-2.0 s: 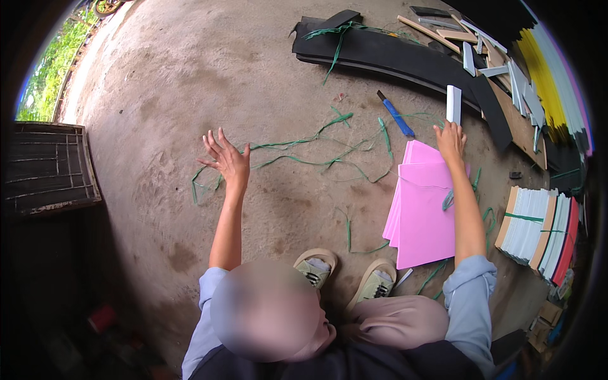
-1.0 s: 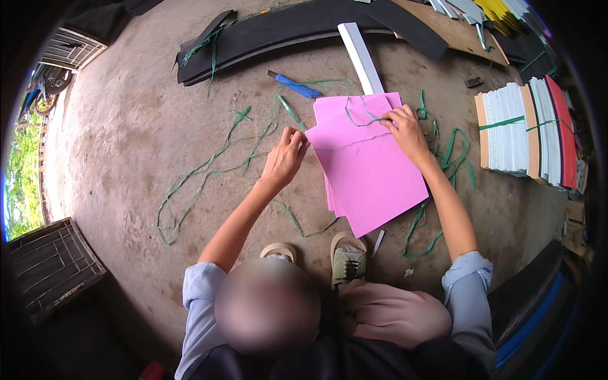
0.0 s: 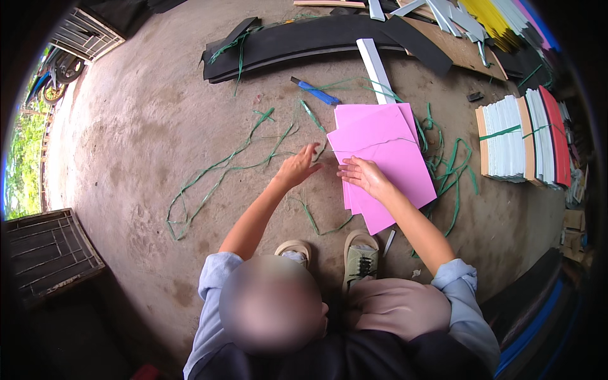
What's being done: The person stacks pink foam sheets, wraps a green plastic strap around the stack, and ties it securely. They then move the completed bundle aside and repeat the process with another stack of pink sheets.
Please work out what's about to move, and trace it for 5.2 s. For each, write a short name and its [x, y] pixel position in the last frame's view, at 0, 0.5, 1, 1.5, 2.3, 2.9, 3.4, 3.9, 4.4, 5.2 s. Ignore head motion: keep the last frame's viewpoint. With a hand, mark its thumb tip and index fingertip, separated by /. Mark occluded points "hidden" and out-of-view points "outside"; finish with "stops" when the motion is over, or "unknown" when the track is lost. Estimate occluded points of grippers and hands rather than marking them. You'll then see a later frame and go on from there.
stack of pink foam sheets: [381, 164] [381, 164] [381, 164] [381, 164] [381, 164] [381, 164] [384, 167] [362, 165] [310, 148] [290, 164]
tangled green plastic strap: [444, 166] [444, 166] [443, 162] [472, 157] [465, 164] [454, 169] [448, 157] stops
left hand: [322, 164]/[316, 153] [326, 157]/[322, 146] [318, 196]/[313, 194] [353, 150]/[342, 155] [363, 130]/[353, 133] [340, 134]/[331, 121] [360, 166]/[335, 165] [337, 171]/[314, 154] [272, 185]/[257, 150] [252, 171]/[242, 148]
right hand: [352, 156]/[342, 163] [345, 164]/[337, 171] [447, 129]/[444, 132] [508, 135]/[503, 137] [525, 174]/[523, 175] [481, 156]/[478, 159] [409, 164]/[421, 154] [405, 167]/[414, 143] [348, 175]/[353, 135] [324, 164]/[334, 114]

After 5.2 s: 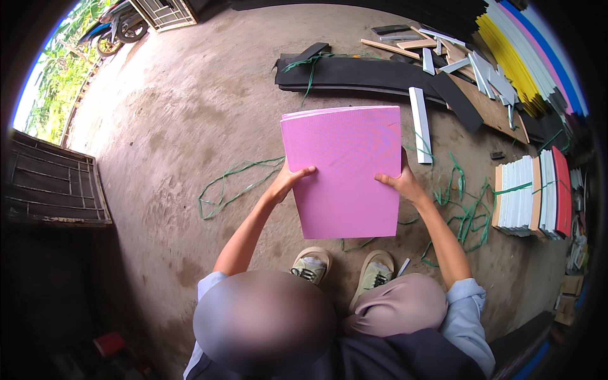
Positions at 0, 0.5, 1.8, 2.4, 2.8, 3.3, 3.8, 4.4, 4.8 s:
stack of pink foam sheets: [344, 173] [341, 156] [311, 163] [311, 163] [319, 162] stops
long green plastic strap: [237, 182] [237, 182] [236, 184] [245, 176] [238, 187] [239, 188] [259, 168] [272, 163] [290, 163]
left hand: [312, 169]/[300, 150] [247, 166]/[251, 159] [290, 174]/[268, 161] [293, 171]/[271, 161] [279, 178]/[266, 162] [270, 176]/[265, 172] [243, 158]/[241, 166] [305, 139]/[303, 150] [316, 147]/[319, 153]
right hand: [375, 178]/[389, 141] [373, 152]/[384, 132] [359, 142]/[349, 133] [373, 145]/[379, 146] [317, 155]/[325, 156] [321, 157]/[327, 156] [327, 144]/[334, 148] [322, 141]/[323, 149] [332, 148]/[322, 147]

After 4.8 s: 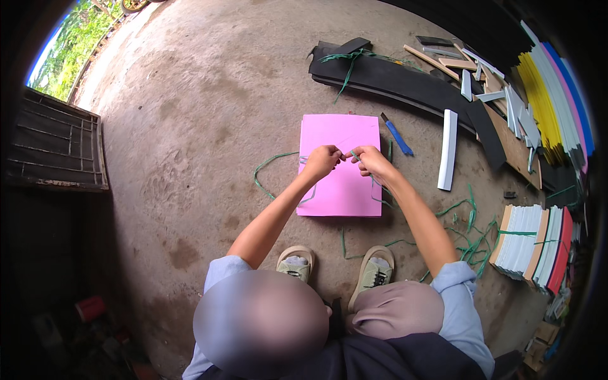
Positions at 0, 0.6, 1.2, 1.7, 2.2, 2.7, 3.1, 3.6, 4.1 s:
long green plastic strap: [309, 161] [334, 169] [343, 169] [360, 157] [367, 155] [346, 165] stops
left hand: [342, 153]/[343, 159] [346, 157]/[346, 161] [342, 157]/[338, 161] [347, 152]/[343, 157] [345, 150]/[342, 155] [342, 153]/[340, 158] [325, 164]/[322, 164] [334, 162]/[327, 160] [335, 158]/[324, 169]
right hand: [358, 157]/[347, 153] [347, 167]/[343, 154] [360, 156]/[363, 162] [427, 135]/[430, 148] [499, 151]/[504, 157] [355, 159]/[353, 151] [369, 158]/[365, 155] [357, 156]/[355, 154] [350, 161]/[353, 166]

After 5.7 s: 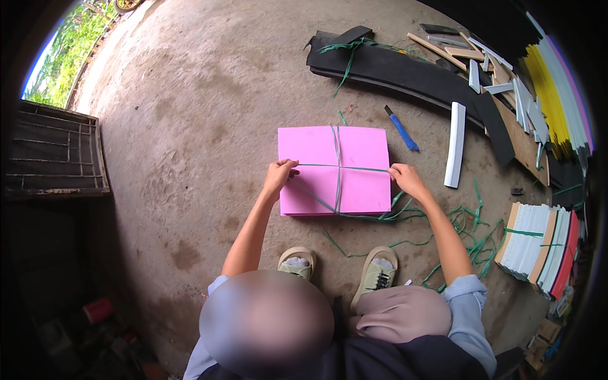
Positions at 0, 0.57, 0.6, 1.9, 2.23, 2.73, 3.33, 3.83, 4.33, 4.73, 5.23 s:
stack of pink foam sheets: [335, 170] [329, 173] [329, 174] [332, 160] [328, 155] stops
long green plastic strap: [339, 167] [331, 171] [331, 173] [336, 167] [332, 164] [326, 163] [329, 168] [329, 154] stops
left hand: [296, 159]/[298, 167] [268, 169]/[262, 176] [268, 169]/[262, 176] [254, 161]/[260, 169] [258, 154]/[263, 158] [233, 148]/[235, 148] [266, 99]/[276, 114] [321, 150]/[316, 148] [334, 161]/[324, 158] stops
right hand: [390, 170]/[393, 175] [398, 167]/[401, 171] [397, 169]/[399, 172] [405, 160]/[401, 165] [393, 150]/[391, 154] [418, 140]/[415, 141] [417, 113]/[412, 124] [341, 144]/[340, 149] [343, 153]/[347, 153] [340, 156]/[343, 153] [330, 151]/[333, 150]

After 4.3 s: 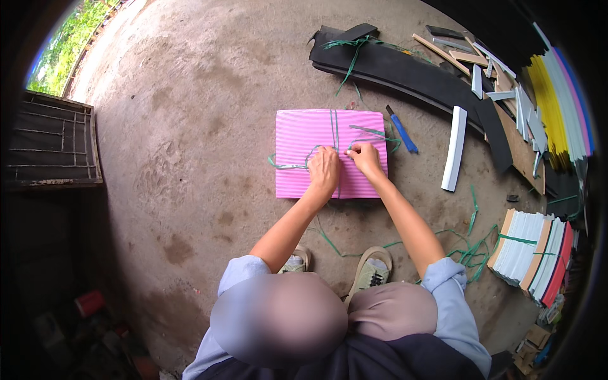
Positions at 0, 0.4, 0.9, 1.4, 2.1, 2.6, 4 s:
left hand: [339, 159]/[329, 156] [337, 158]/[328, 158] [336, 159]/[327, 155] [315, 136]/[311, 136] [314, 122]/[319, 129] [311, 115]/[326, 125] [325, 153]/[322, 157]
right hand: [347, 152]/[351, 152] [344, 155]/[348, 152] [335, 150]/[337, 149] [355, 149]/[353, 148] [433, 84]/[434, 101] [366, 149]/[372, 132] [344, 148]/[350, 150]

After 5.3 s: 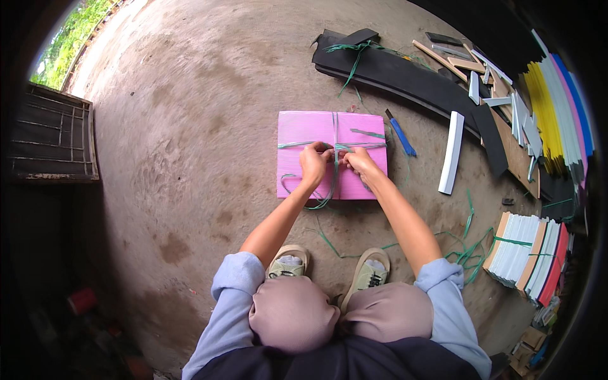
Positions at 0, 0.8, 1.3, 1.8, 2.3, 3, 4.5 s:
left hand: [335, 151]/[332, 148] [338, 153]/[335, 148] [345, 139]/[350, 149] [330, 123]/[336, 129] [304, 143]/[294, 124] [330, 118]/[326, 104] [329, 144]/[327, 161]
right hand: [343, 158]/[339, 156] [346, 154]/[346, 154] [359, 144]/[356, 152] [377, 134]/[372, 141] [382, 138]/[380, 145] [386, 135]/[375, 139] [324, 173]/[318, 168]

